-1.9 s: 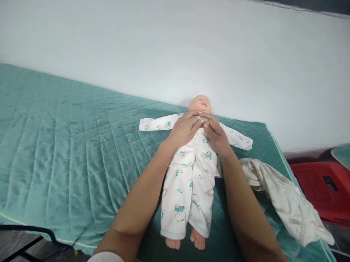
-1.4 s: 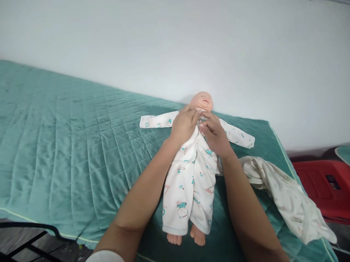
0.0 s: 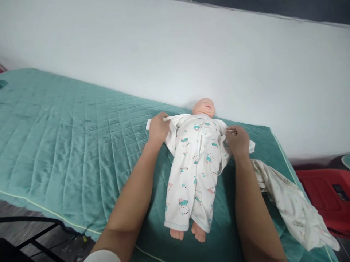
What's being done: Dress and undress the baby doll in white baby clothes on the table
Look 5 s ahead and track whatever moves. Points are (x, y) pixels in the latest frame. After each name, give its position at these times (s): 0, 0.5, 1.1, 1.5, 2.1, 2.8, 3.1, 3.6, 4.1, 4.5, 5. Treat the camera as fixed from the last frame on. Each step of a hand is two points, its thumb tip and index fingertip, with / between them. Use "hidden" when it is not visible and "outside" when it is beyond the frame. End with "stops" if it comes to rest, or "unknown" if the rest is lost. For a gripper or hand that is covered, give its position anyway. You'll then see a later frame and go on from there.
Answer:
baby doll: (200, 134) (200, 134) (196, 138) (196, 139) (206, 138) (202, 140) (203, 136) (199, 131) (190, 128) (191, 129) (185, 123)
white baby shirt with teal print: (175, 132) (173, 139) (170, 141) (172, 141) (177, 142) (172, 143) (172, 143) (224, 148) (222, 147) (222, 149) (219, 150)
left hand: (171, 122)/(172, 120) (170, 121)/(173, 116) (169, 121)/(170, 119) (166, 120)/(173, 115) (164, 125)/(167, 127) (165, 125)/(170, 117) (166, 127)/(171, 113) (225, 130)/(224, 130) (220, 128)/(222, 120) (223, 136)/(224, 134) (215, 127)/(219, 126)
right hand: (226, 132)/(225, 130) (232, 133)/(226, 128) (170, 124)/(172, 124) (179, 125)/(175, 121) (190, 118)/(188, 118) (184, 122)/(180, 115) (226, 134)/(225, 126) (230, 135)/(229, 128) (237, 138)/(237, 128) (236, 137)/(237, 129) (241, 140)/(241, 133)

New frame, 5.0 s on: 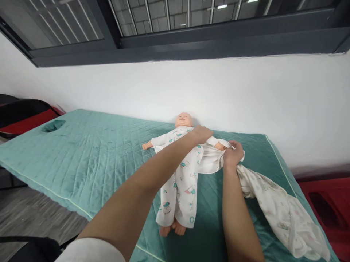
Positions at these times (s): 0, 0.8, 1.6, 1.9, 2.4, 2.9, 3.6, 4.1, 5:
baby doll: (179, 138) (180, 144) (192, 140) stops
white baby pants with teal print: (180, 186) (180, 186) (180, 186) (180, 175) (179, 181) (182, 181) (183, 176) (181, 184) (179, 197)
left hand: (204, 139)/(209, 138) (199, 140)/(200, 136) (176, 134)/(178, 133) (184, 137)/(182, 135) (184, 147)/(184, 148) (168, 157)/(168, 156) (171, 153)/(173, 150) (170, 175)/(170, 165) (163, 205)/(163, 202)
right hand: (229, 149)/(229, 143) (228, 140)/(227, 137) (197, 142)/(200, 135) (194, 144)/(199, 136) (184, 150)/(188, 147) (201, 152)/(209, 163) (200, 161)/(202, 165) (198, 178)/(201, 182) (178, 224)/(187, 191)

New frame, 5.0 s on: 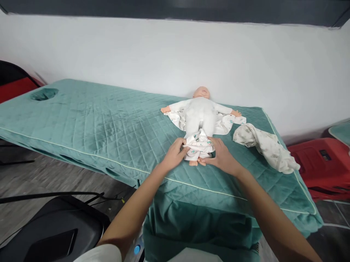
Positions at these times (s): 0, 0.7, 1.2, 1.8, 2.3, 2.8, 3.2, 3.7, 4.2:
baby doll: (201, 111) (201, 111) (201, 111) (201, 111) (201, 111) (201, 111) (201, 115) (165, 107) (144, 104)
white baby pants with teal print: (199, 146) (197, 152) (201, 172) (194, 125) (171, 151) (165, 143) (159, 143) stops
left hand: (189, 148)/(187, 147) (194, 165)/(192, 148) (184, 178)/(189, 169) (193, 94)/(177, 90) unknown
right hand: (201, 160)/(205, 139) (200, 166)/(206, 159) (211, 173)/(227, 168) (228, 110)/(237, 105) (195, 128)/(224, 130) (178, 101)/(181, 107) unknown

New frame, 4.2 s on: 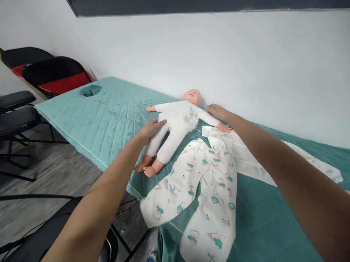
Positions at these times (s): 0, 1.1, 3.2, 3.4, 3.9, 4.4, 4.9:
white baby shirt with teal print: (246, 159) hidden hidden hidden hidden outside outside
white baby pants with teal print: (201, 182) hidden hidden hidden hidden outside outside

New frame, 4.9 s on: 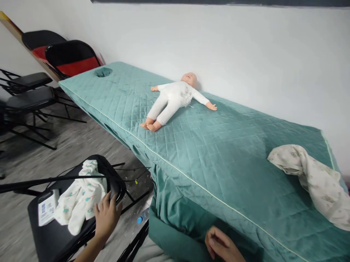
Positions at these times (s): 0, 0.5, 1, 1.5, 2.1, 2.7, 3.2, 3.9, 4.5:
cream baby shirt: (288, 162) (288, 162) (288, 162) (288, 162) (285, 157) (230, 157) (228, 153) (224, 157) (224, 161)
cream baby pants: (319, 182) (319, 182) (319, 182) (319, 182) (318, 188) (247, 165) (244, 150) (241, 150) (227, 150)
left hand: (119, 203)/(117, 195) (117, 206)/(122, 197) (157, 225)/(161, 225) (180, 231)/(168, 235) (225, 151)/(223, 155) (210, 142)/(209, 137) (206, 138)/(210, 137) (206, 138)/(209, 137) (207, 140)/(212, 143)
right hand: (210, 238)/(211, 247) (208, 253)/(211, 259) unknown

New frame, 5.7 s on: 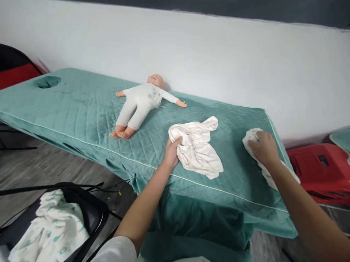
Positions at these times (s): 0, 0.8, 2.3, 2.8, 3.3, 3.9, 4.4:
white baby shirt with teal print: (54, 227) (41, 238) hidden hidden (42, 233) stops
white baby pants with teal print: (52, 221) (38, 233) hidden hidden (34, 228) stops
cream baby shirt: (196, 148) (192, 155) (189, 155) (198, 148) (204, 149) (221, 133) (219, 144)
cream baby pants: (268, 164) hidden (276, 171) stops
left hand: (183, 137)/(181, 131) (87, 210)/(87, 206) unknown
right hand: (249, 139)/(251, 133) (178, 137)/(179, 136) (178, 135)/(179, 135) (201, 119)/(202, 119) (211, 124)/(213, 125) (244, 120)/(254, 116) (253, 128)/(257, 133)

